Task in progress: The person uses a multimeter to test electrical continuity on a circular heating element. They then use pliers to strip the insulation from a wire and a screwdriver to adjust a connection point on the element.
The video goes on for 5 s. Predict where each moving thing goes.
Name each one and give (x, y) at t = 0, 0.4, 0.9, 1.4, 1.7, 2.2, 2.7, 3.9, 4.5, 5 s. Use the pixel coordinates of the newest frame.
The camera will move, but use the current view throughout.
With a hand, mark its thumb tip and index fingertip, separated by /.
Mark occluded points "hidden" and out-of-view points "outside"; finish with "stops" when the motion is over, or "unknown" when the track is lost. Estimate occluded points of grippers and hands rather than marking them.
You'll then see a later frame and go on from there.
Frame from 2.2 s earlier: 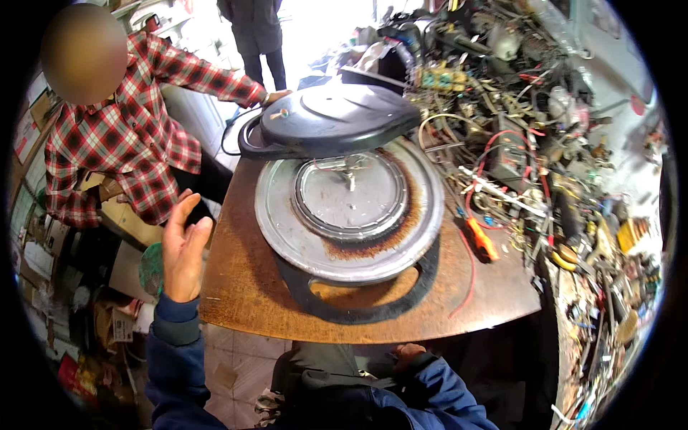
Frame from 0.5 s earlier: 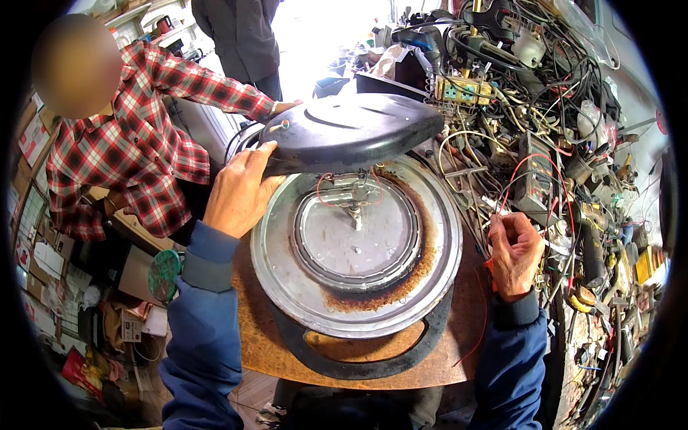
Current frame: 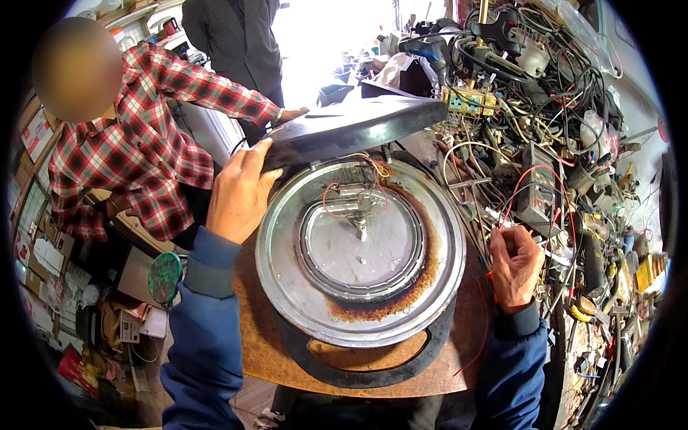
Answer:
black plastic appliance cover: (350, 128) (350, 127) (350, 126) (346, 130) (347, 131) (347, 132) (349, 135) (354, 149) (366, 146) (362, 146)
left hand: (271, 171)/(268, 140) (270, 170)/(267, 140) (271, 171)/(268, 139) (279, 172)/(271, 142) (274, 176)/(270, 143) (274, 176)/(270, 143) (275, 180)/(272, 147) (290, 199)/(286, 163) (283, 202)/(281, 167) (283, 205)/(279, 168)
right hand: (496, 233)/(498, 240) (492, 235)/(495, 241) (488, 237)/(490, 244) (409, 207)/(384, 192) (396, 207)/(371, 195) (405, 225)/(386, 210) (385, 221)/(382, 213) (384, 220)/(383, 216) (454, 216)/(460, 210) (548, 172)/(558, 182)

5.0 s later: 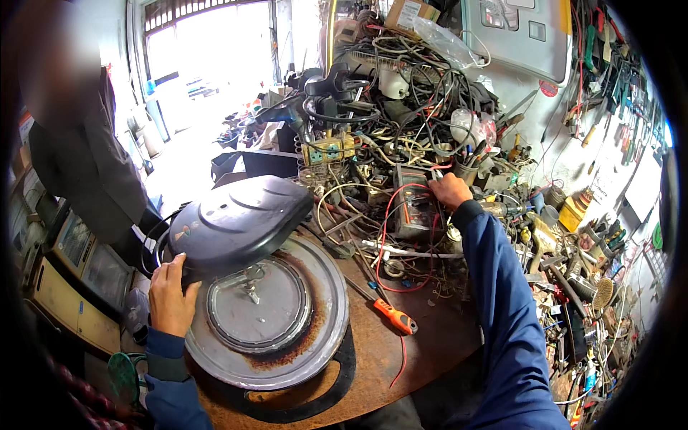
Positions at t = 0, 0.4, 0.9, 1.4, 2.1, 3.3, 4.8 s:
grey and orange digital multimeter: (414, 201) (416, 190) (354, 160) (344, 165) stops
orange-handled screwdriver: (391, 314) (391, 314) (391, 314) (391, 314) (391, 314) (413, 325) (540, 286)
left hand: (194, 286)/(181, 256) (199, 284)/(186, 253) (196, 286)/(183, 255) (197, 286)/(184, 256) (197, 281)/(185, 251) (341, 391)/(336, 373) (257, 383)/(241, 363)
right hand: (428, 182)/(442, 186) (431, 166)/(441, 175) (375, 137)/(383, 150) (369, 165)/(380, 168) (404, 244)/(409, 240) (415, 339)/(422, 326) (335, 259)/(326, 254)

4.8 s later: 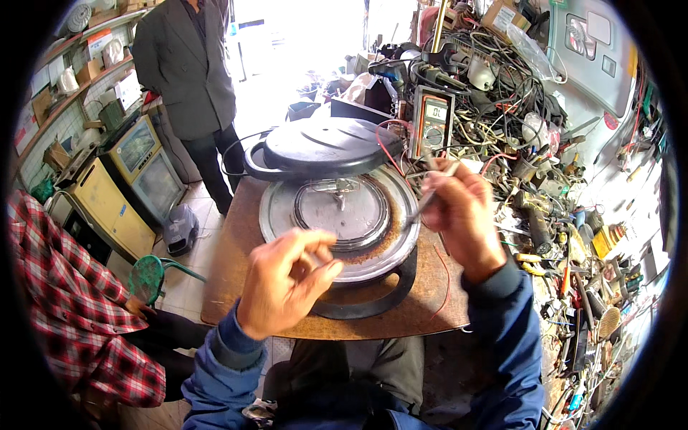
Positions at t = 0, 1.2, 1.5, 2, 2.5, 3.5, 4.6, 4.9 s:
beige test probe with black lead: (430, 196) (314, 162) (311, 165) (315, 166) (312, 166) (316, 165) stops
left hand: (336, 264)/(331, 240) (324, 176)/(324, 170) (322, 181)/(324, 174) stops
right hand: (435, 172)/(425, 170) (372, 164)/(371, 171) (369, 167)/(369, 174) (366, 171)/(365, 176) (364, 172)/(365, 176) (362, 178)/(362, 182) (359, 175)/(361, 178) (357, 183)/(361, 181)

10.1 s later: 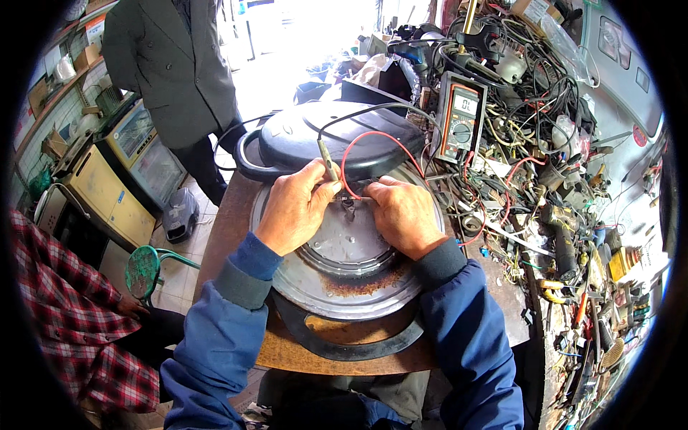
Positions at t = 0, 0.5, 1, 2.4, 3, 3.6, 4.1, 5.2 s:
test probe with red lead: (372, 198) (391, 183) (388, 171) (383, 198) (380, 198) (393, 197) (392, 196) (485, 159)
beige test probe with black lead: (328, 161) (328, 159) (318, 163) (319, 171) (316, 172) (325, 167) (326, 168) (317, 135)
left hand: (333, 184)/(332, 176) (339, 183)/(335, 174) (332, 184)/(332, 177) (331, 188)/(331, 185) (329, 189)/(330, 183) (337, 186)/(336, 179) (338, 187)/(338, 179) (312, 155)/(315, 159)
right hand: (379, 199)/(372, 196) (379, 183)/(381, 183) (411, 154)/(388, 164) (369, 196)/(366, 196) (367, 197)/(364, 196) (372, 192)/(369, 197) (371, 191)/(369, 197) (469, 160)/(472, 180)

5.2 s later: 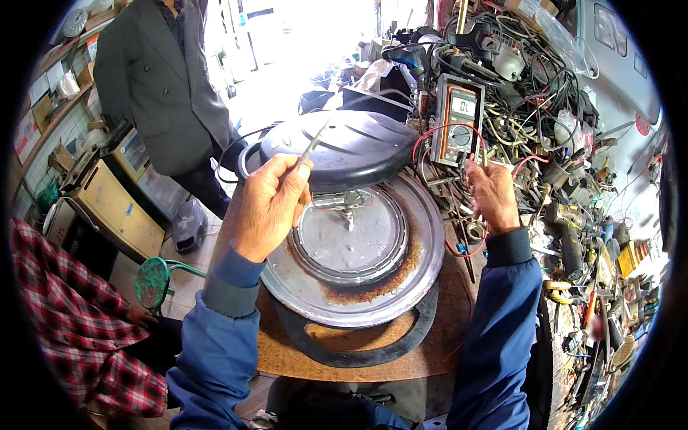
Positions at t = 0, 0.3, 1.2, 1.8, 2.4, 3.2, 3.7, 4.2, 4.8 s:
test probe with red lead: (483, 161) (477, 247) stops
beige test probe with black lead: (311, 147) (389, 215) hidden hidden (431, 250) stops
red-handled pliers: hidden hidden hidden hidden (602, 327) (602, 327) (602, 327) (597, 306) (622, 277)
left hand: (306, 167)/(310, 171) (375, 240)/(367, 222) (328, 212)/(327, 207) (320, 214)/(320, 212) (317, 204)/(314, 200) (299, 187)/(299, 184) (298, 195)/(299, 193) (323, 211)/(323, 205) (329, 210)/(329, 205)
right hand: (466, 163)/(471, 183) (508, 166)/(522, 142) (365, 210)/(360, 208) (358, 213)/(360, 212) (497, 341)/(503, 341) (535, 402)/(537, 396) (573, 352)/(575, 351) (592, 310)/(590, 307) (640, 257)/(638, 254)

